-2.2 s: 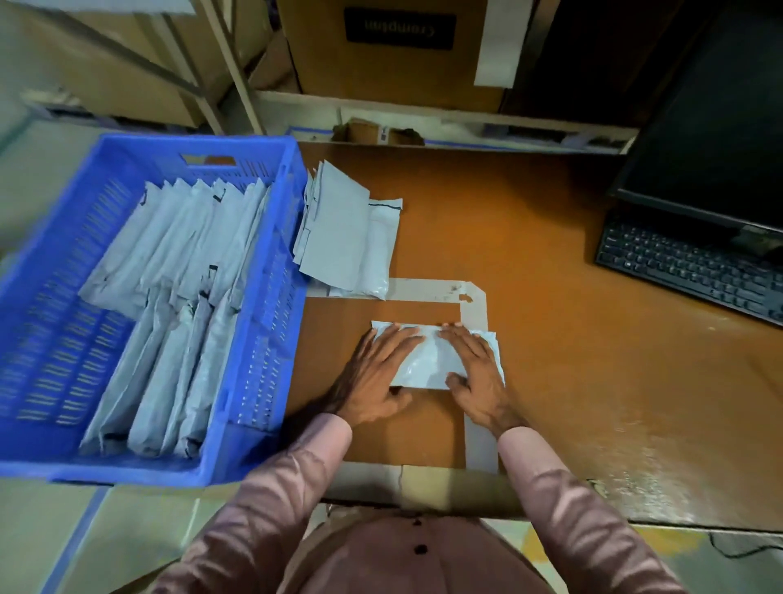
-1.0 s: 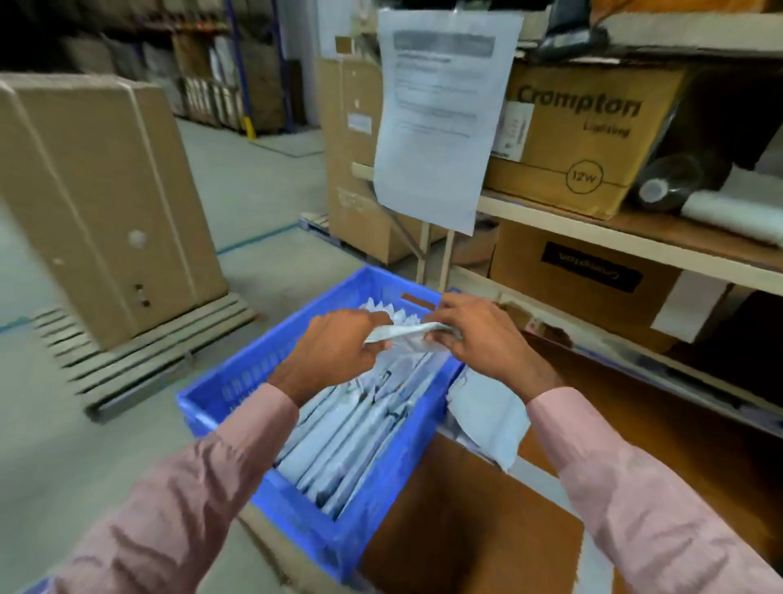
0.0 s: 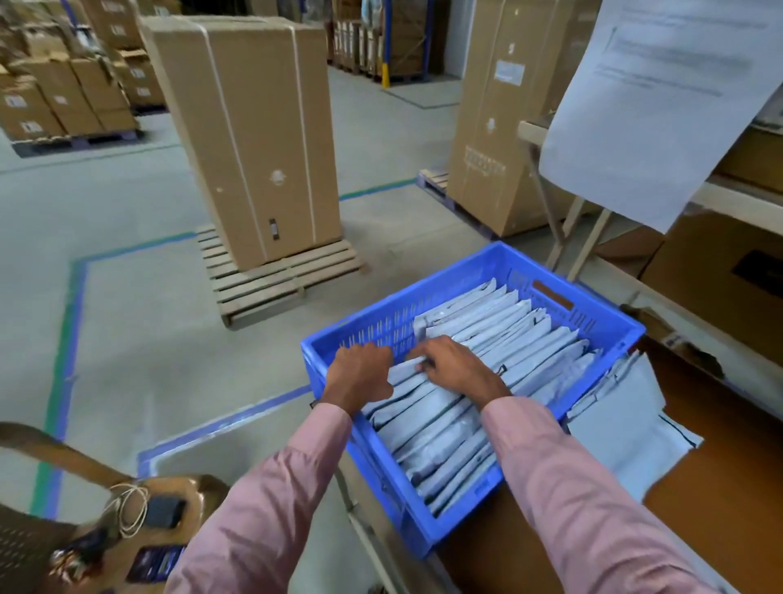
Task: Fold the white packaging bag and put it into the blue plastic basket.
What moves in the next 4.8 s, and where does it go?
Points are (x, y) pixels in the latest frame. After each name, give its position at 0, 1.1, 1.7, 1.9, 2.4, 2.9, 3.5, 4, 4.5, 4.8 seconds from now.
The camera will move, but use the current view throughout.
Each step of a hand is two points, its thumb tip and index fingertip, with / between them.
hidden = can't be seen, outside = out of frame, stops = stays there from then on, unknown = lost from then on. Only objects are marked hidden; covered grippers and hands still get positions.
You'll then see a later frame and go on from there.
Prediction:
white packaging bag: (401, 372) (403, 389) (398, 394) (402, 388) stops
white packaging bag: (618, 423) (618, 423) (618, 423) (618, 423) (618, 423) (618, 423) (631, 433) outside outside outside
left hand: (378, 379)/(380, 370) (379, 411)/(394, 393) (401, 395)/(408, 388) (404, 372)/(405, 359) (530, 413)/(542, 371) (590, 494)/(592, 455) (609, 474)/(604, 474) (622, 577)/(627, 563) outside/(662, 591) outside
right hand: (432, 367)/(411, 365) (433, 379)/(409, 373) (435, 381)/(417, 371) (448, 371)/(436, 360) (586, 415)/(580, 380) (639, 533)/(644, 486) (627, 551)/(628, 502) outside outside outside

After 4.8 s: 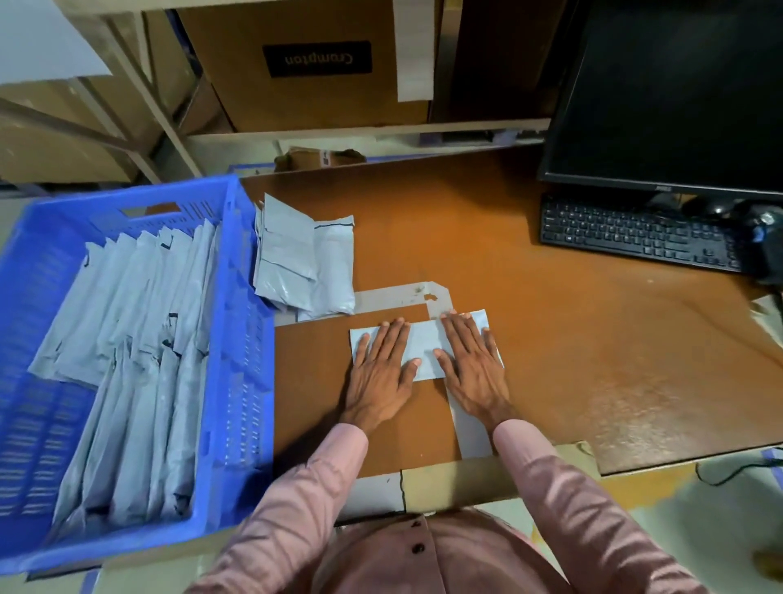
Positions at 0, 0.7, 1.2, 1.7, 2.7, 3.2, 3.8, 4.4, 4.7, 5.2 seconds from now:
white packaging bag: (422, 349) (422, 348) (426, 364) (427, 337) (416, 356) (416, 359) (397, 355) (198, 241) (81, 334) (68, 400)
left hand: (412, 357)/(404, 322) (413, 357)/(404, 321) (410, 365)/(406, 315) (388, 349)/(396, 336) (411, 360)/(399, 324) (411, 359)/(403, 328) (376, 345)/(389, 321) (131, 248)/(136, 228) (34, 340)/(31, 321) (18, 424)/(16, 399)
right hand: (441, 348)/(447, 317) (439, 348)/(441, 316) (450, 360)/(449, 328) (466, 350)/(454, 335) (436, 359)/(442, 326) (439, 356)/(444, 325) (428, 339)/(426, 325) (215, 195)/(201, 182) (68, 287)/(53, 281) (65, 343)/(46, 351)

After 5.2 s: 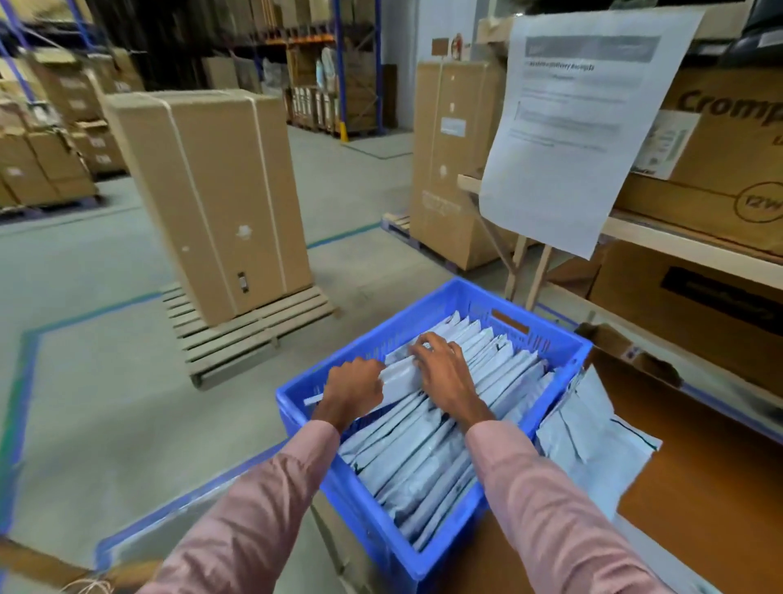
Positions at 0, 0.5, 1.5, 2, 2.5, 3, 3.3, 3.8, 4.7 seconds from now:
white packaging bag: (387, 386) (393, 385) (386, 403) (388, 412) (379, 428) (377, 431) (377, 434) (378, 428) (380, 415)
left hand: (375, 383)/(381, 368) (377, 393)/(374, 380) (380, 405)/(372, 400) (385, 415)/(376, 420) (382, 440)/(363, 436) (371, 463)/(362, 442) (373, 455)/(368, 446) (376, 447)/(375, 438) (575, 473)/(583, 435)
right hand: (421, 361)/(411, 357) (415, 363)/(405, 357) (414, 381)/(401, 377) (419, 392)/(397, 386) (413, 403)/(394, 400) (412, 410)/(393, 404) (410, 407)/(394, 403) (415, 407)/(398, 400) (596, 484)/(597, 458)

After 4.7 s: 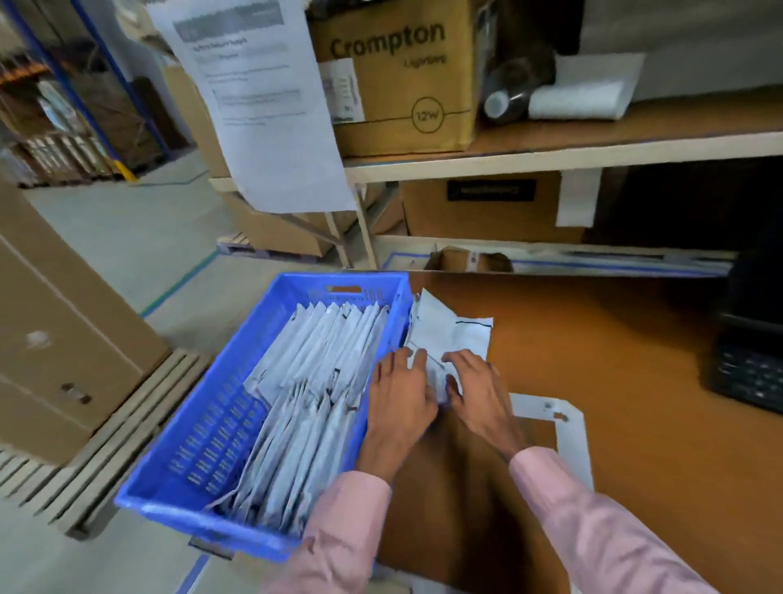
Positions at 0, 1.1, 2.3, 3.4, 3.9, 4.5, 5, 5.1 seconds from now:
white packaging bag: (469, 347) (513, 389) (551, 479) (552, 480) (557, 479) (557, 477) (559, 481) (562, 482)
small white packaging bag: (433, 328) (479, 355) (488, 365) stops
left hand: (424, 386)/(420, 353) (470, 433)/(477, 409) (530, 456)/(524, 431) (530, 458)/(528, 431) (550, 456)/(548, 425) (552, 457)/(548, 422) (563, 453)/(561, 421) (580, 458)/(574, 424)
right hand: (450, 383)/(444, 362) (510, 441)/(500, 424) (553, 470)/(561, 446) (554, 468)/(563, 442) (581, 472)/(589, 444) (577, 473)/(585, 440) (595, 466)/(603, 437) (609, 474)/(612, 443)

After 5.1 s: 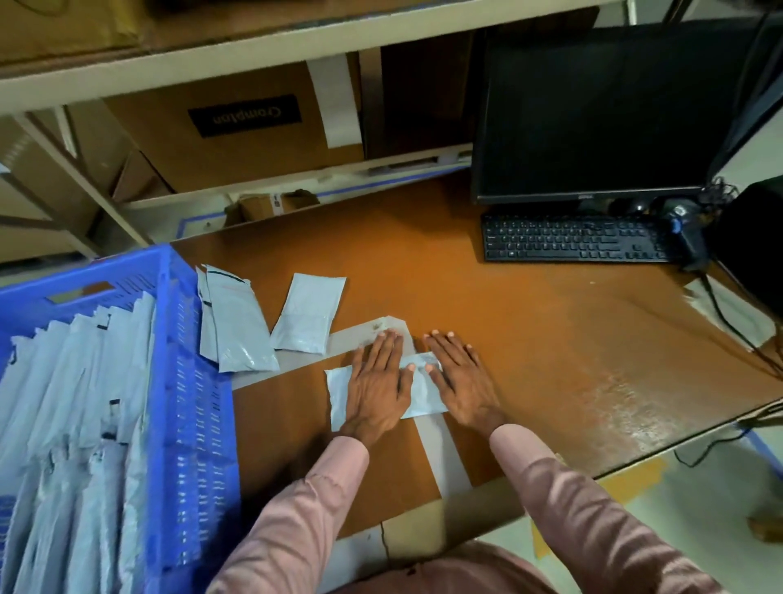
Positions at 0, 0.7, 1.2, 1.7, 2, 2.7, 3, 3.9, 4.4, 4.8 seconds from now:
white packaging bag: (404, 388) (402, 389) (401, 386) (393, 384) (393, 387) (394, 375) (389, 399) (386, 398) (388, 398) (393, 402)
left hand: (408, 363)/(398, 334) (411, 365)/(399, 338) (392, 366)/(386, 337) (375, 372)/(367, 348) (375, 374)/(367, 349) (362, 397)/(368, 368) (362, 438)/(366, 412) (368, 402)/(359, 373) (368, 401)/(359, 372) (374, 408)/(367, 368)
right hand: (433, 364)/(430, 336) (434, 370)/(432, 338) (420, 370)/(417, 343) (400, 376)/(397, 348) (399, 377)/(401, 348) (421, 387)/(406, 372) (427, 428)/(406, 406) (396, 397)/(394, 365) stops

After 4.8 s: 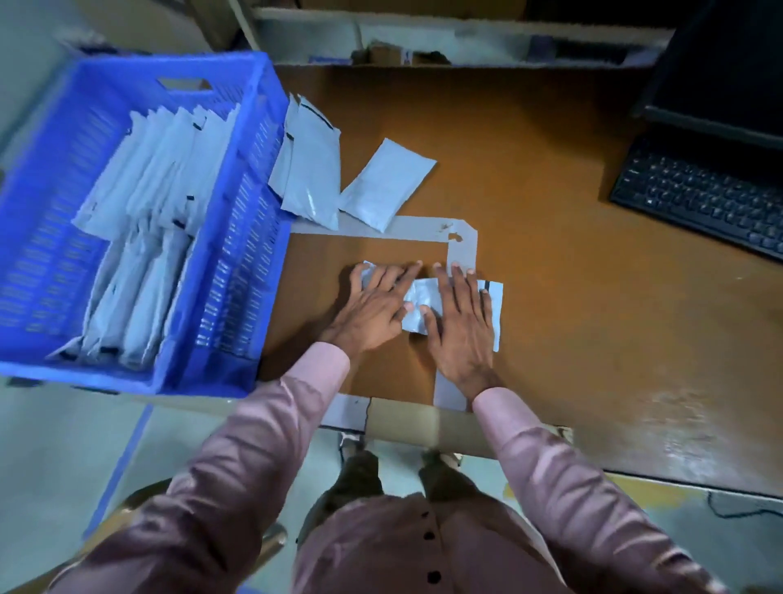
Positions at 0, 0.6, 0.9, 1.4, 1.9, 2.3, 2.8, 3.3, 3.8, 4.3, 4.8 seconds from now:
white packaging bag: (426, 305) (355, 360) (237, 381) (52, 288) (23, 266) (5, 285) (48, 296) (76, 298) (84, 292) (89, 296) (92, 296)
left hand: (406, 303)/(415, 262) (307, 358)/(322, 338) (142, 367)/(176, 352) outside/(11, 229) outside/(21, 215) outside/(33, 226) (63, 246)/(80, 255) (82, 252)/(103, 257) (82, 245)/(111, 248) (88, 242)/(114, 245) (86, 242)/(109, 240)
right hand: (428, 305)/(442, 269) (359, 359)/(362, 348) (225, 390)/(216, 349) (6, 274)/(23, 245) outside/(12, 237) outside/(2, 258) (44, 287)/(33, 281) (67, 307)/(76, 290) (80, 309)/(92, 290) (73, 344)/(102, 300) (81, 342)/(111, 304)

